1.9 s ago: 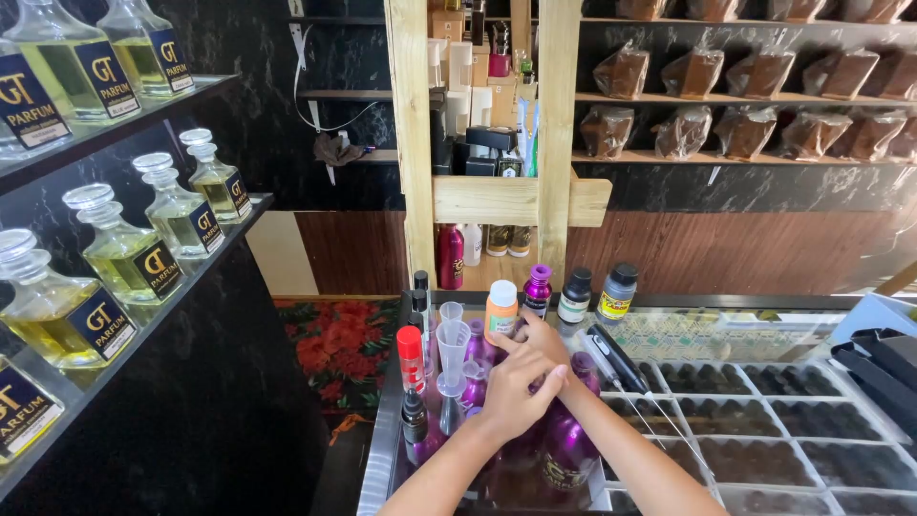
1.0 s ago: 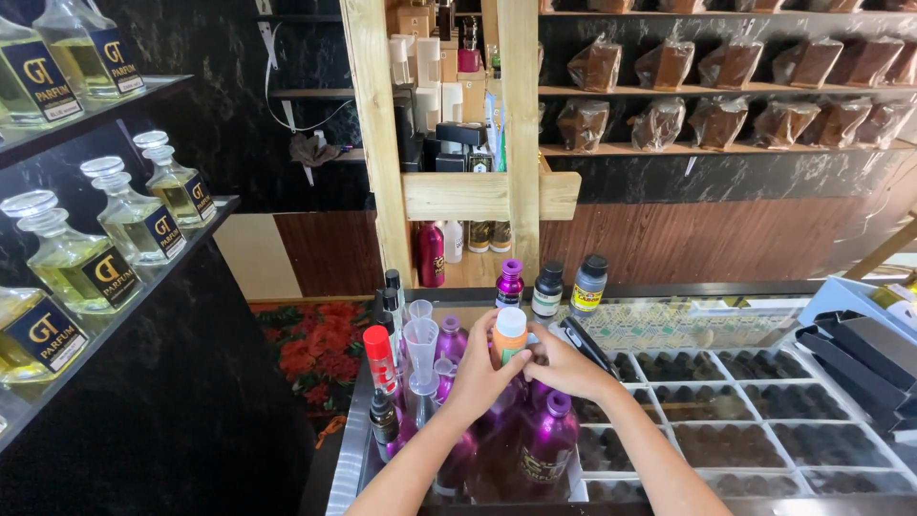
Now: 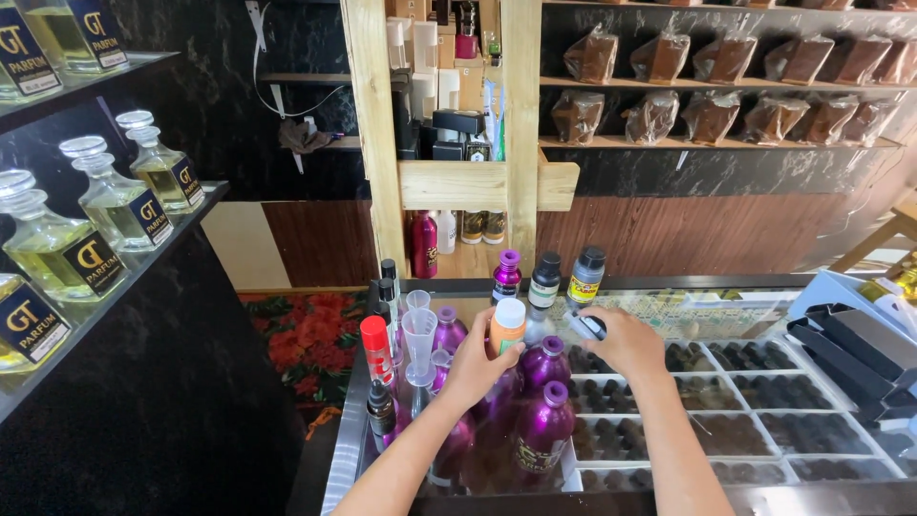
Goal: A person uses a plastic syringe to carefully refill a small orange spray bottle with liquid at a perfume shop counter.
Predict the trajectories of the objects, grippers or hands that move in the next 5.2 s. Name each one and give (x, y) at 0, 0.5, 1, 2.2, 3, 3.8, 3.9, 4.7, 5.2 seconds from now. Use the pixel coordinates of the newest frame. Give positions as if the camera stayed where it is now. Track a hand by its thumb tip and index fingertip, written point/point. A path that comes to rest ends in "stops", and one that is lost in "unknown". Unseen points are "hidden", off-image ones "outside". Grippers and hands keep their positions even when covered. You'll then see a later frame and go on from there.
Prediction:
white bottle cap: (510, 311) (511, 312) (519, 316) (520, 318) (543, 310) (532, 307) stops
black handheld mixer with metal rod: (593, 328) (619, 358) stops
right hand: (583, 345)/(579, 316) (531, 320)/(532, 294) (511, 328)/(521, 303) (517, 333)/(521, 292) (533, 322)/(557, 306) (536, 338)/(537, 330) (535, 329)/(537, 325) (518, 322)/(518, 324) (519, 319)/(514, 320)

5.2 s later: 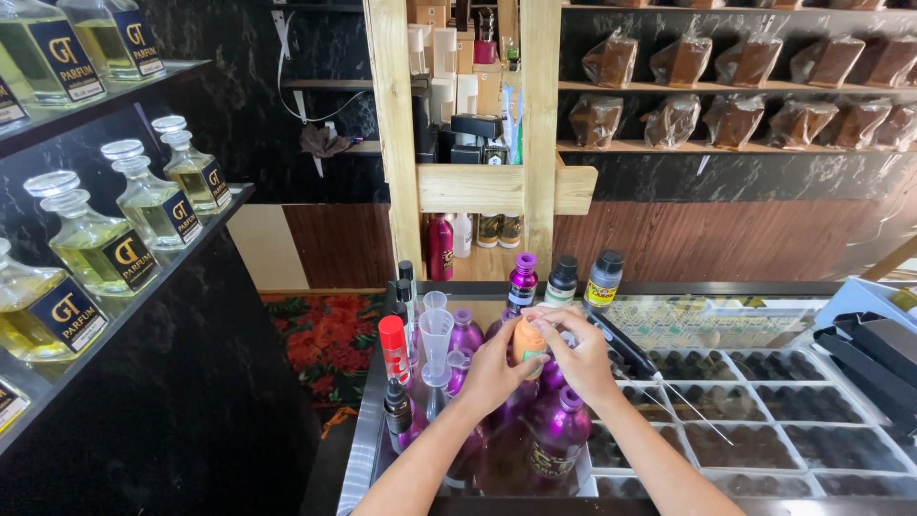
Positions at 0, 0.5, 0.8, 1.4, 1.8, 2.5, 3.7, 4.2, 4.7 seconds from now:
plastic syringe with long needle: hidden hidden hidden hidden hidden hidden (566, 344) (567, 335) (589, 318)
right hand: (534, 321)/(529, 322) (573, 295)/(563, 297) (546, 329)/(579, 315) (551, 349)/(554, 333) (552, 351)/(553, 334) (571, 324)/(570, 314) (562, 318)/(552, 301) (568, 314)/(570, 298) (607, 299)/(599, 286)

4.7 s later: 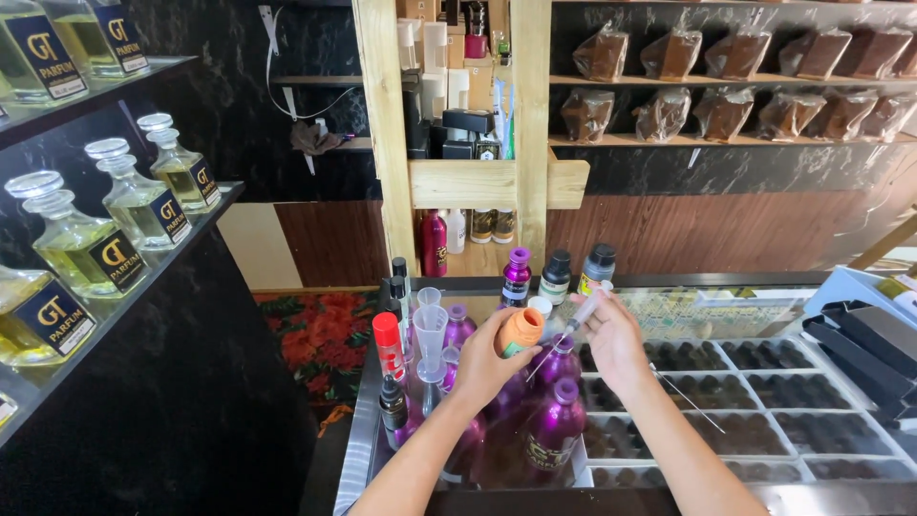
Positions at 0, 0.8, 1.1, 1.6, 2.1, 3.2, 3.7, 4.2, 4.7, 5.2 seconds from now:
plastic syringe with long needle: (582, 312) (620, 298) (609, 298) (583, 291) (577, 300) (584, 308) stops
left hand: (540, 354)/(522, 312) (539, 356)/(527, 315) (540, 359)/(528, 316) (539, 356)/(526, 313) (541, 357)/(528, 314) (547, 368)/(538, 322) stops
right hand: (599, 293)/(591, 280) (642, 291)/(636, 276) (633, 288)/(625, 273) (618, 268)/(597, 265) (605, 278)/(598, 272) (619, 280)/(605, 272) (616, 279)/(607, 276) (620, 277)/(608, 276) (628, 277)/(615, 272) (620, 280)/(612, 278)

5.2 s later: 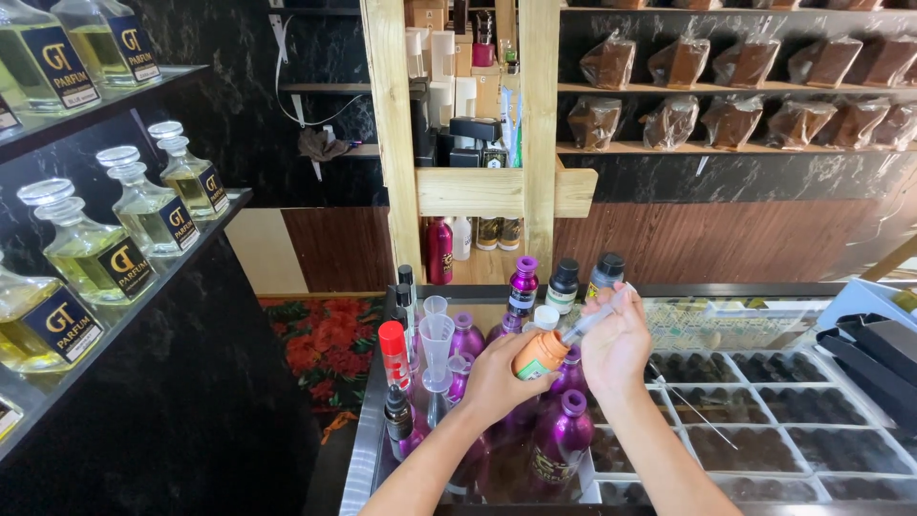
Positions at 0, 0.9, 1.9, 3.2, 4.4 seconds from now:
small orange bottle: (539, 355) (542, 358) (530, 348) (519, 336) (519, 335)
plastic syringe with long needle: (590, 321) (595, 325) (632, 313) (568, 343) hidden
left hand: (556, 380)/(545, 334) (556, 382)/(547, 334) (551, 369)/(534, 326) (544, 353)/(516, 310) (539, 349)/(515, 308)
right hand: (630, 291)/(622, 288) (642, 290)/(630, 285) (685, 297)/(672, 292) (561, 350)/(565, 349) (518, 367)/(528, 351)

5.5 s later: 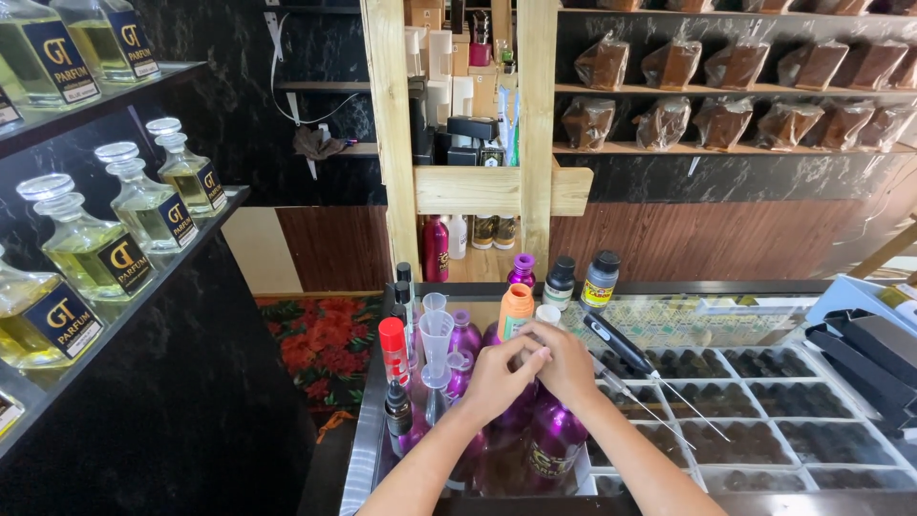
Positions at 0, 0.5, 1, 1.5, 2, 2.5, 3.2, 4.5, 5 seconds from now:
small clear measuring cup: (434, 302) (434, 302) (434, 302) (434, 302) (434, 302) (434, 302) (434, 302) (466, 330) (516, 368)
left hand: (544, 353)/(547, 357) (558, 377)/(554, 379) (581, 428)/(576, 407) (585, 430)/(565, 421) (571, 415)/(573, 398) (577, 404)/(558, 404) (578, 414)/(553, 417) (563, 389)/(544, 398) (538, 362)/(529, 350)
right hand: (522, 347)/(522, 344) (494, 349)/(497, 336) (480, 429)/(462, 356) (464, 423)/(438, 376) (505, 400)/(470, 333) (452, 365)/(456, 343) (455, 372)/(436, 366) (458, 410)/(473, 344) (510, 377)/(511, 370)

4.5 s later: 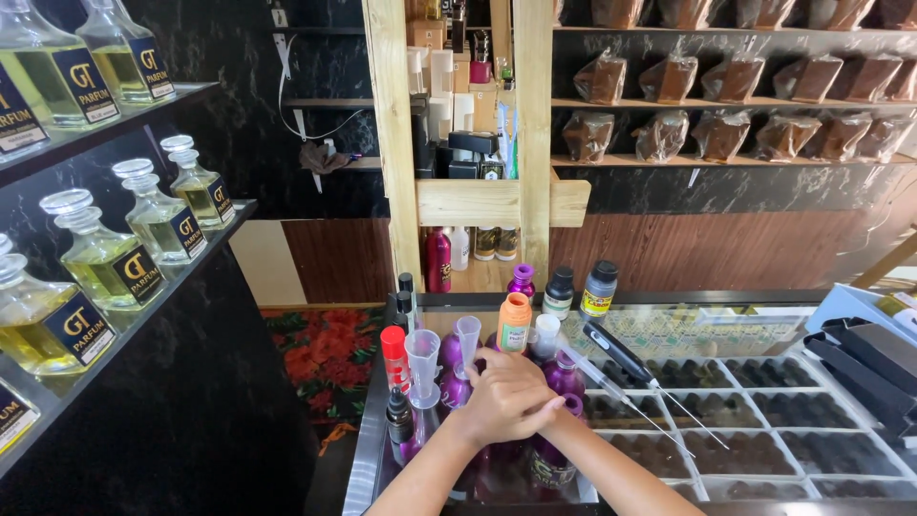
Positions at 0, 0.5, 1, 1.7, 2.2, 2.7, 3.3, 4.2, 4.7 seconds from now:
plastic syringe with long needle: (592, 373) (592, 373) (592, 373) (592, 373) (569, 351) (563, 349) (572, 332) (589, 331) (606, 323)
small clear measuring cup: (467, 338) (516, 374) (525, 343) stops
left hand: (561, 395)/(543, 405) (537, 370)/(529, 358) (531, 354)/(510, 319) (533, 357)/(522, 324) (538, 362)/(522, 326) (541, 367)/(519, 346) (537, 370)/(524, 343) (541, 368)/(514, 346) (529, 360)/(521, 340)
right hand: (459, 418)/(474, 353) (511, 385)/(512, 378) (515, 390)/(535, 383) (577, 358)/(573, 326) (564, 369)/(559, 335) (571, 336)/(568, 311) (582, 323)/(586, 298) (580, 322)/(591, 296) (605, 313)/(615, 296)

